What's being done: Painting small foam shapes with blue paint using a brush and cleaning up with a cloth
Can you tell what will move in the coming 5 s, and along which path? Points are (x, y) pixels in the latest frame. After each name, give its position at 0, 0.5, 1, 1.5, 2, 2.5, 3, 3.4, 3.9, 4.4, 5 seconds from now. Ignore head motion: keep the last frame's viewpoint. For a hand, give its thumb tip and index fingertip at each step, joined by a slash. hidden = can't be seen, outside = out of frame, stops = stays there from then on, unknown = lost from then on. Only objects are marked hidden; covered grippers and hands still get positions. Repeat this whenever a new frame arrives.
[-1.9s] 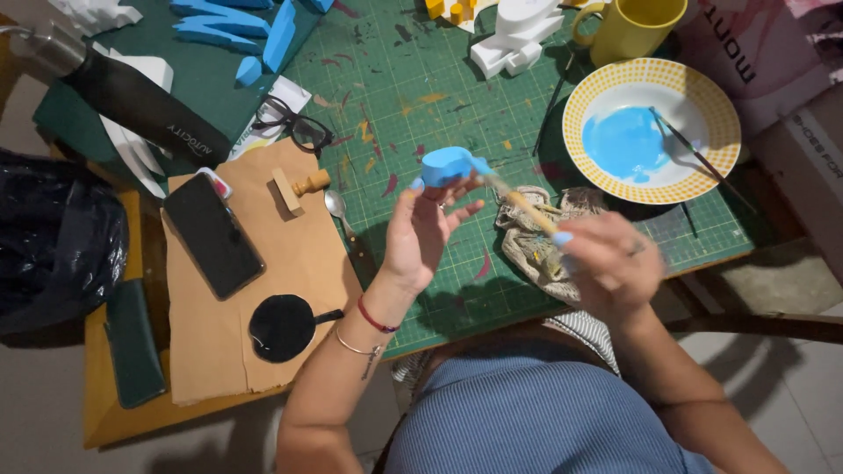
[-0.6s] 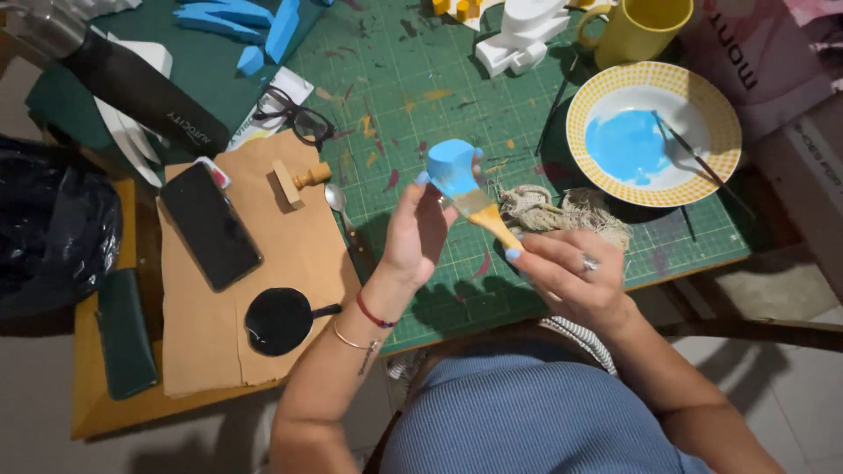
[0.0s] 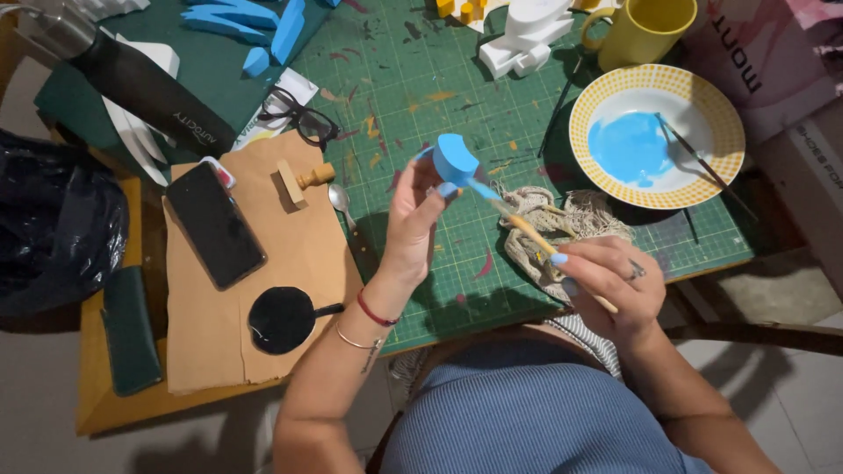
wide wooden-handled paintbrush: (527, 229) (521, 232) (533, 223) (528, 227) (570, 218) (551, 232) (590, 219) (582, 192) (596, 191) (570, 189) (592, 179)
small rounded blue foam shape: (454, 158) (448, 157) (460, 158) (455, 160) (474, 175) (475, 177) (478, 177) (485, 189) (484, 184) (490, 202) (335, 53)
left hand: (451, 189)/(439, 152) (453, 185)/(433, 149) (463, 194)/(444, 144) (455, 186)/(436, 143) (452, 190)/(450, 163) (451, 189)/(453, 165) (451, 190)/(455, 168) (457, 200)/(466, 174) (469, 202)/(467, 172) (477, 211)/(487, 197) (333, 73)/(327, 61)
right hand: (565, 281)/(555, 264) (558, 272)/(547, 260) (569, 270)/(559, 254) (569, 273)/(556, 258) (617, 265)/(602, 256) (581, 271)/(571, 265) (654, 241)/(649, 232) (643, 186)/(641, 175) (663, 188)/(660, 174) (641, 184)/(633, 172) (654, 178)/(658, 170)

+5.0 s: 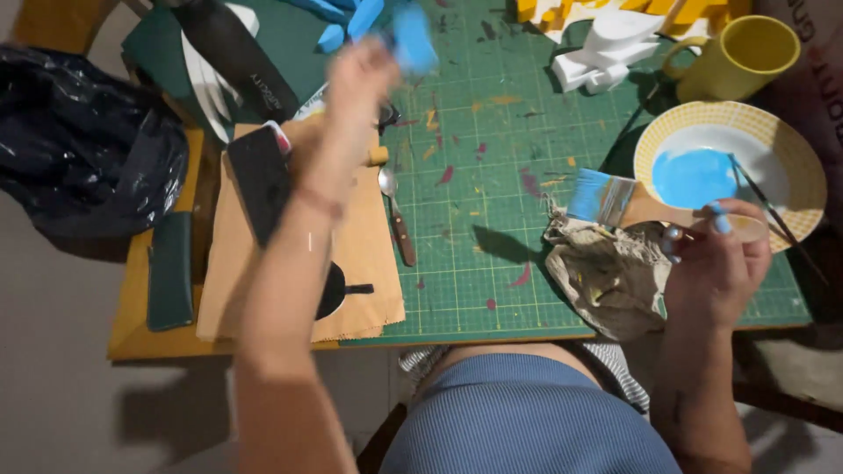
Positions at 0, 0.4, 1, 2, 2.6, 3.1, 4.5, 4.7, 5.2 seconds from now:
wide wooden-handled paintbrush: (648, 209) (657, 219) (642, 235) (637, 237) (634, 229) (633, 227) (700, 222) (825, 214) (734, 178)
small rounded blue foam shape: (414, 39) outside (312, 21) hidden hidden hidden (307, 21) stops
long blue foam shape: (366, 16) (366, 16) (366, 16) (366, 16) (366, 16) (374, 4) outside (552, 41) (559, 168)
left hand: (407, 59)/(403, 46) outside (300, 29)/(301, 30) outside (345, 7)/(337, 12) (354, 17)/(346, 23) (453, 9)/outside (495, 71)/(498, 50) (508, 188)/(516, 168)
right hand: (716, 220)/(722, 212) (724, 241)/(716, 255) (711, 245)/(705, 238) (703, 250)/(700, 241) (698, 238)/(694, 232) (699, 239)/(695, 232) (762, 259)/(780, 260) outside (725, 185)/(736, 184)

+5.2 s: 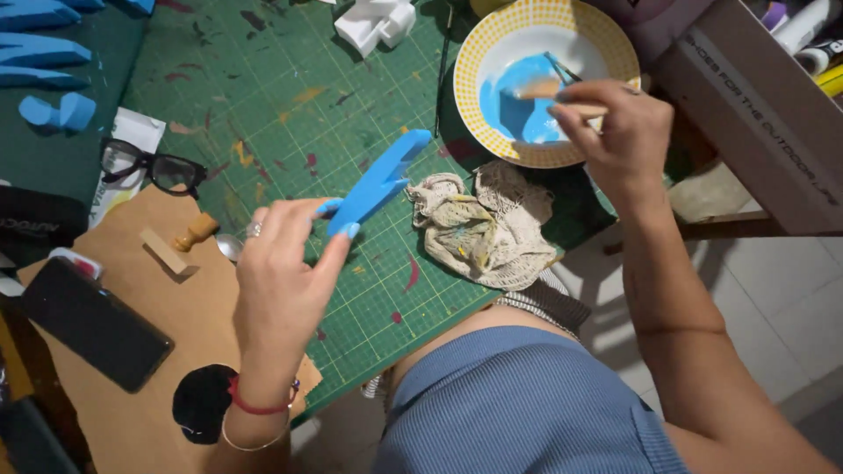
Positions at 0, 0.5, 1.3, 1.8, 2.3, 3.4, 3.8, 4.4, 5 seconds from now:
wide wooden-handled paintbrush: (560, 95) (570, 122) (501, 179) (488, 158) (493, 154) (416, 201) (453, 195) (463, 181) (463, 172)
long blue foam shape: (378, 183) (381, 188) (379, 186) (386, 198) (384, 189) (337, 172) (324, 168) (331, 170) (321, 166)
left hand: (340, 229)/(334, 206) (347, 228)/(342, 210) (351, 240)/(353, 221) (363, 244)/(361, 230) (366, 240)/(359, 223) (341, 227)/(332, 220) (321, 223)/(325, 215) (326, 224)/(329, 219) (324, 224)/(315, 206)
right hand: (555, 106)/(564, 99) (581, 127)/(590, 125) (572, 205)/(570, 183) (554, 180)/(554, 157) (564, 172)/(561, 152) (475, 211)/(480, 195) (511, 207)/(513, 195) (519, 187)/(525, 175) (526, 185)/(530, 182)

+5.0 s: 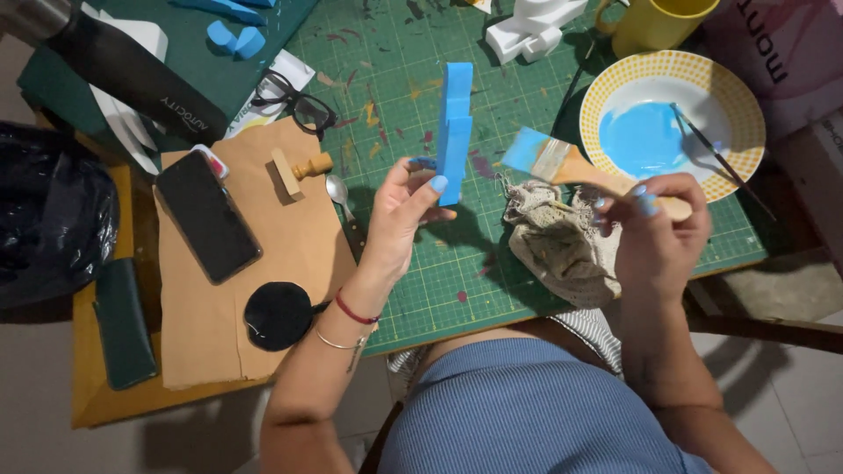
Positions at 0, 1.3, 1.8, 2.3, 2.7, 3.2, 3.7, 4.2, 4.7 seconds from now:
wide wooden-handled paintbrush: (584, 171) (546, 189) (589, 127) (504, 188) (540, 199) (644, 75) (530, 202) (624, 188) (607, 171)
long blue foam shape: (454, 132) (459, 127) (485, 143) (464, 131) (471, 142) (493, 154) (486, 144) (490, 152) (503, 163)
left hand: (442, 181)/(434, 166) (437, 182)/(435, 168) (452, 197)/(458, 186) (457, 192)/(457, 178) (457, 198)/(459, 182) (467, 207)/(467, 186) (465, 200)/(458, 185) (458, 199)/(468, 178) (456, 199)/(467, 173)
right hand: (643, 195)/(644, 196) (607, 215)/(604, 191) (661, 140)/(657, 125) (533, 243)/(521, 225) (603, 201)/(599, 187) (728, 81)/(715, 81) (557, 246)/(547, 239) (678, 228)/(701, 226) (635, 193)/(651, 192)

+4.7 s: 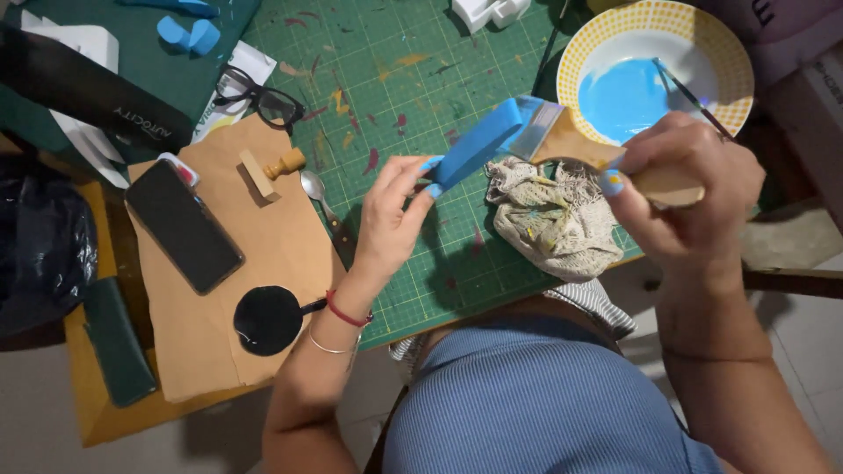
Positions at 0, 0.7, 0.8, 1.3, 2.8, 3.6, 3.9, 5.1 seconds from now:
wide wooden-handled paintbrush: (580, 147) (592, 157) (597, 146) (543, 154) (553, 32) (486, 104) (459, 139) (475, 135)
long blue foam shape: (476, 145) (473, 144) (471, 143) (466, 141) (433, 131) (331, 104) (320, 122) (412, 106)
left hand: (431, 188)/(439, 159) (434, 187)/(439, 160) (435, 187)/(439, 160) (419, 183)/(423, 151) (403, 175)/(416, 141) (357, 149)/(361, 137) (348, 148)/(352, 142) (401, 164)/(407, 155)
right hand: (610, 169)/(627, 165) (624, 181)/(641, 182) (627, 181)/(643, 178) (558, 196)/(569, 189) outside (533, 56)/(531, 56) (498, 123)/(490, 113) (527, 78)/(508, 93)

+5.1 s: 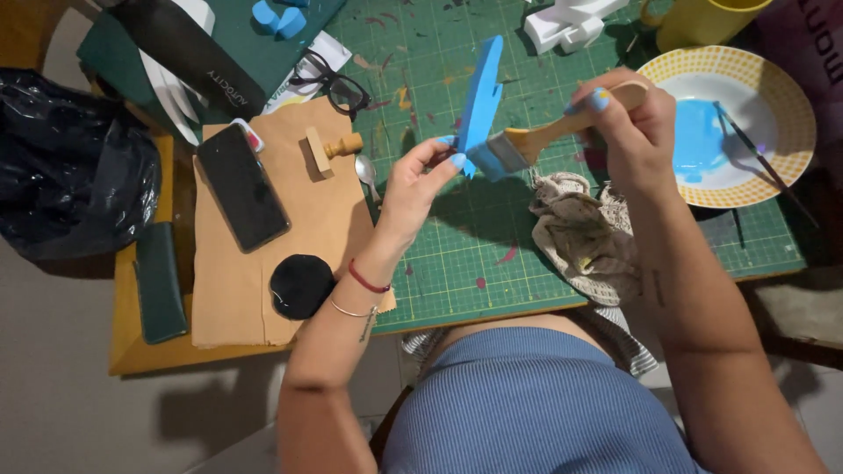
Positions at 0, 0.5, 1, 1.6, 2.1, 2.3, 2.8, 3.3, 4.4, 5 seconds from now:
wide wooden-handled paintbrush: (537, 138) (542, 132) (537, 144) (524, 156) (610, 73) (656, 42) (587, 59) (557, 79) (616, 34) (594, 47)
long blue foam shape: (479, 105) (484, 99) (476, 96) (482, 102) (503, 120) (487, 109) (462, 91) (476, 99) (454, 86) (423, 41)
left hand: (459, 158)/(464, 151) (451, 155)/(462, 146) (449, 156)/(450, 146) (453, 158)/(454, 146) (459, 166)/(468, 154) (453, 159)/(459, 147) (442, 151)/(446, 135) (453, 160)/(465, 138) (441, 146)/(449, 129) (405, 88)/(416, 83)
right hand: (598, 91)/(575, 105) (603, 84)/(579, 101) (598, 96)/(575, 109) (581, 114)/(558, 122) (708, 30)/(673, 43) (777, 9)/(733, 22) (644, 75)/(638, 73) (612, 77)/(609, 70) (669, 33)/(679, 29) (646, 45)/(656, 37)

